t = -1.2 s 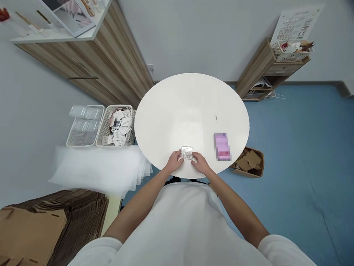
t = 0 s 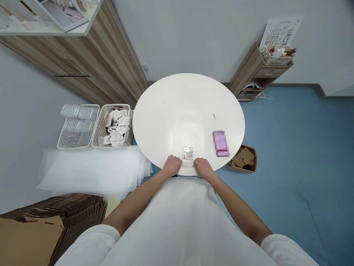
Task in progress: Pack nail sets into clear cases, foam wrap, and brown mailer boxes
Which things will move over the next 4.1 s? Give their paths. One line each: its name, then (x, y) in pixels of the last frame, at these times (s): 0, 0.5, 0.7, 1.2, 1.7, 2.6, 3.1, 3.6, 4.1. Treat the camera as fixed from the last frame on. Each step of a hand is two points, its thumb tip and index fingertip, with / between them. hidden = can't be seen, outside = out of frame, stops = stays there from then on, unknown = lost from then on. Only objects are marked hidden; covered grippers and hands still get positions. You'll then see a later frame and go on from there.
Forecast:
white foam wrap sheet: (188, 139) (187, 137) (187, 136) (187, 137) (185, 138) (184, 139) (184, 140) (184, 140) (183, 144)
left hand: (180, 165)/(181, 166) (178, 157)/(178, 155) (177, 155)/(176, 151) (184, 164)/(187, 158) (186, 166)/(186, 157) (183, 158)/(184, 157) (182, 152)/(181, 149) (185, 161)/(185, 151) (187, 170)/(189, 162)
right hand: (194, 166)/(194, 166) (198, 157)/(198, 159) (199, 156)/(199, 156) (201, 154)/(199, 149) (191, 162)/(190, 157) (190, 156)/(191, 156) (191, 150)/(189, 147) (190, 160)/(188, 153) (194, 169)/(193, 163)

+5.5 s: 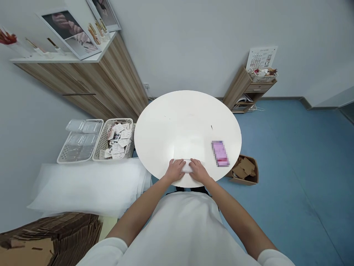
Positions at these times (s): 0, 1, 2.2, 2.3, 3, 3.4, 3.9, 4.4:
left hand: (184, 173)/(187, 164) (175, 160)/(174, 154) (182, 160)/(181, 158) (180, 159)/(178, 155) (186, 168)/(190, 159) (186, 168)/(190, 159) (190, 171)/(194, 161) (195, 172)/(196, 160)
right hand: (192, 173)/(189, 166) (202, 163)/(200, 156) (190, 161)/(190, 158) (191, 159)/(191, 156) (198, 172)/(208, 165) (197, 158)/(206, 154) (200, 155)/(202, 156) (195, 155)/(194, 152)

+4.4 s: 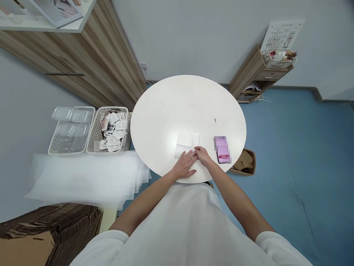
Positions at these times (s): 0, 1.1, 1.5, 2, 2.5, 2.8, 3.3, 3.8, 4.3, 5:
white foam wrap sheet: (187, 147) (183, 149) (184, 149) (186, 148) (186, 148) (187, 148) (186, 147) (187, 148) (187, 147) (187, 158)
left hand: (195, 170)/(196, 158) (178, 162)/(171, 156) (181, 157)/(173, 154) (181, 154)/(173, 154) (185, 155)/(184, 158) (188, 160)/(189, 155) (193, 168)/(193, 158) (187, 162)/(191, 157) (189, 163)/(190, 156) (186, 172)/(188, 164)
right hand: (195, 152)/(194, 148) (193, 161)/(190, 149) (193, 158)/(189, 149) (193, 159)/(190, 150) (190, 159)/(187, 151) (190, 158)/(187, 150) (189, 149)/(190, 151) (194, 152)/(191, 150) (189, 161)/(188, 154) (193, 171)/(185, 163)

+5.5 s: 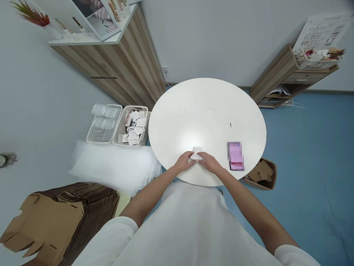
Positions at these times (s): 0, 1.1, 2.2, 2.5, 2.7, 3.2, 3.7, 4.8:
white foam wrap sheet: (197, 154) (195, 151) (159, 135) (155, 130) stops
brown cardboard mailer box: (45, 225) (45, 225) (45, 225) (45, 225) (45, 225) (45, 225) (45, 225) (53, 224)
left hand: (194, 162)/(193, 155) (189, 156)/(187, 148) (155, 141)/(152, 135) (152, 137)/(149, 131) (151, 137)/(149, 131) (152, 140)/(148, 133) (143, 182)/(141, 174) (62, 243)/(63, 238)
right hand: (198, 161)/(195, 154) (203, 157)/(202, 149) (164, 140)/(165, 133) (160, 135)/(162, 128) (159, 134)/(161, 127) (164, 138)/(169, 133) (164, 164)/(164, 160) (69, 218)/(57, 208)

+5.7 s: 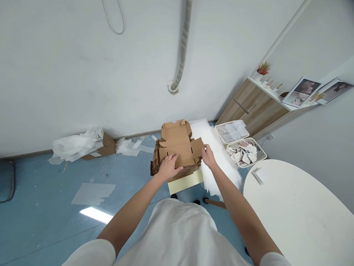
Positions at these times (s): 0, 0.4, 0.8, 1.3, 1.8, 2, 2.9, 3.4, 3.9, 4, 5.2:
brown cardboard mailer box: (179, 146) (181, 144) (180, 145) (215, 152) (287, 225) (297, 245) (296, 240) (287, 236) (286, 234) (285, 232) (290, 226)
left hand: (182, 167)/(179, 155) (182, 167)/(180, 156) (182, 167)/(177, 155) (195, 162)/(191, 148) (265, 207)/(267, 192) (281, 226)/(284, 213) (272, 244)/(279, 235) (270, 237)/(275, 243) (271, 237)/(273, 242) (272, 237)/(274, 242) (274, 228)/(282, 228)
right hand: (203, 148)/(201, 148) (205, 146)/(203, 143) (205, 148)/(203, 144) (249, 171)/(246, 165) (326, 265)/(323, 255) outside outside outside (321, 259)/(316, 255) (323, 260)/(317, 254) (321, 249)/(325, 248)

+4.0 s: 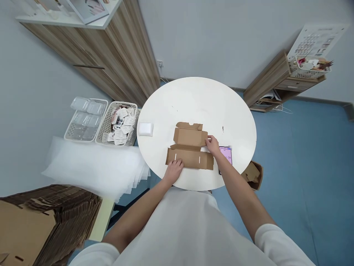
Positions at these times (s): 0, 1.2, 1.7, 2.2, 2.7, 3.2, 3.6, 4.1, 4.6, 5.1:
brown cardboard mailer box: (189, 146) (188, 139) (186, 146) (186, 149) (185, 150) (186, 150) (185, 151) stops
left hand: (178, 167)/(184, 164) (177, 158)/(181, 151) (180, 166)/(184, 150) (180, 167)/(184, 148) (172, 167)/(161, 153) (170, 163)/(170, 153) (173, 163)/(171, 154) (174, 158)/(172, 155) (172, 160)/(173, 158) (174, 161)/(174, 157)
right hand: (207, 140)/(206, 138) (203, 135)/(207, 128) (202, 143)/(198, 141) (193, 164)/(194, 146) (192, 169)/(190, 149) (191, 169)/(190, 150) (191, 169)/(190, 150) (190, 175)/(188, 154) stops

